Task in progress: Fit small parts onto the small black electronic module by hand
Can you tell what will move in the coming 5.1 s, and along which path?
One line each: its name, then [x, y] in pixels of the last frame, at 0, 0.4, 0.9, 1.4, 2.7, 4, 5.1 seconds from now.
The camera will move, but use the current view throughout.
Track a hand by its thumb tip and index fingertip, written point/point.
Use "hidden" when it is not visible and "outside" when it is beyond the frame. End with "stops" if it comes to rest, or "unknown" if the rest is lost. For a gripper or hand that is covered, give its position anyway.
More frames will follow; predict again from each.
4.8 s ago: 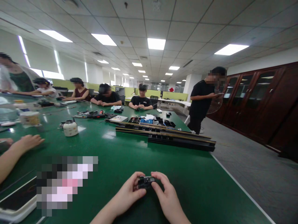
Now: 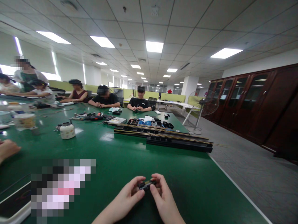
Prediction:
small silver-grey part: [147, 183] [146, 183] [146, 182] [145, 180] [146, 184] [164, 171] [150, 181]
left hand: [144, 191]/[146, 179] [145, 193]/[147, 186] [144, 187]/[144, 184] [142, 187]/[142, 175] [144, 191]/[144, 181] stops
right hand: [151, 185]/[151, 177] [152, 183]/[152, 176] [152, 182]/[152, 176] [150, 184]/[153, 175] [147, 190]/[145, 183] [164, 173]/[164, 167] [150, 183]/[150, 178]

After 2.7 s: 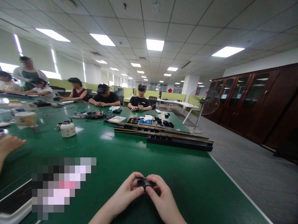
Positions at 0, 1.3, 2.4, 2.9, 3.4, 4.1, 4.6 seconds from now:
small silver-grey part: [146, 182] [165, 170] [150, 179] [146, 182] [145, 178] stops
right hand: [147, 188]/[145, 181] [164, 172]/[164, 165] [151, 181]/[150, 176] [147, 190]/[145, 185] [151, 183]/[152, 172] [152, 181]/[154, 172] [152, 181]/[154, 172]

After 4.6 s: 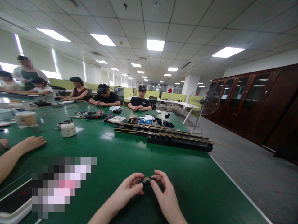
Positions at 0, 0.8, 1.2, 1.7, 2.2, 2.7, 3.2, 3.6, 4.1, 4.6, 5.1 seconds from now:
small silver-grey part: [146, 179] [146, 179] [146, 179] [147, 180] [147, 182] [147, 181] [147, 181] [147, 183] [146, 184] [146, 182] [154, 177]
left hand: [144, 184]/[145, 177] [143, 184]/[144, 177] [143, 183]/[144, 177] [144, 184]/[145, 177] [147, 191]/[147, 184] [145, 188]/[144, 186] [144, 184]/[144, 187] [145, 189]/[144, 185] [145, 186]/[145, 181] [145, 189]/[145, 180] [145, 189]/[144, 178]
right hand: [153, 180]/[154, 172] [152, 181]/[154, 173] [153, 181]/[154, 173] [152, 180]/[153, 174] [152, 180]/[153, 174] [152, 180]/[153, 174] [152, 180]/[151, 177] [150, 182]/[147, 179] [148, 186]/[145, 183] [148, 187]/[146, 184] [156, 177]/[154, 170]

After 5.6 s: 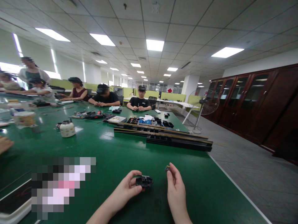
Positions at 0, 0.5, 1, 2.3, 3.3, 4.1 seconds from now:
small silver-grey part: [167, 169] [170, 168] [162, 171] [144, 179] stops
right hand: [169, 171]/[169, 164] [171, 171]/[171, 164] [162, 173]/[163, 169] [151, 181]/[151, 172] stops

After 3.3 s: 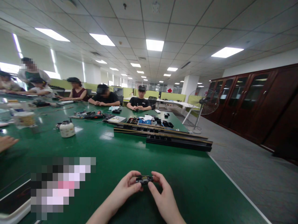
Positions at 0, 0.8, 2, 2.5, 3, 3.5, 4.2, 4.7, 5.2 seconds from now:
small silver-grey part: [145, 178] [145, 179] [145, 180] [145, 181] [159, 172] [170, 170] [153, 178] [149, 180] [144, 181]
left hand: [141, 184]/[140, 176] [143, 186]/[144, 177] [143, 192]/[143, 178] [143, 192]/[144, 178] [144, 192]/[144, 179] [143, 188]/[143, 179] [143, 190]/[142, 177] [143, 191]/[143, 179] [142, 189]/[143, 178]
right hand: [150, 183]/[151, 174] [151, 181]/[151, 173] [148, 188]/[145, 180] [148, 187]/[146, 183] [159, 174]/[159, 168] [168, 171]/[171, 166] [155, 179]/[154, 175] [151, 183]/[148, 176] [147, 190]/[144, 180]

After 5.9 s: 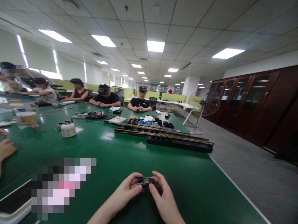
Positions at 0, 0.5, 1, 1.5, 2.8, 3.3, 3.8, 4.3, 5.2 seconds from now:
small silver-grey part: [146, 180] [146, 181] [146, 181] [146, 181] [146, 182] [146, 181] [146, 181] [153, 179] [170, 171]
left hand: [143, 186]/[144, 178] [144, 190]/[146, 181] [144, 188]/[145, 178] [144, 188]/[145, 178] [145, 197]/[145, 186] [144, 190]/[144, 178] [144, 191]/[144, 178] [145, 192]/[144, 179] [144, 193]/[143, 178]
right hand: [151, 184]/[152, 173] [151, 184]/[152, 174] [151, 184]/[152, 174] [151, 184]/[152, 174] [152, 183]/[154, 173] [150, 187]/[150, 176] [148, 189]/[147, 183] [154, 181]/[153, 175] [169, 173]/[170, 167]

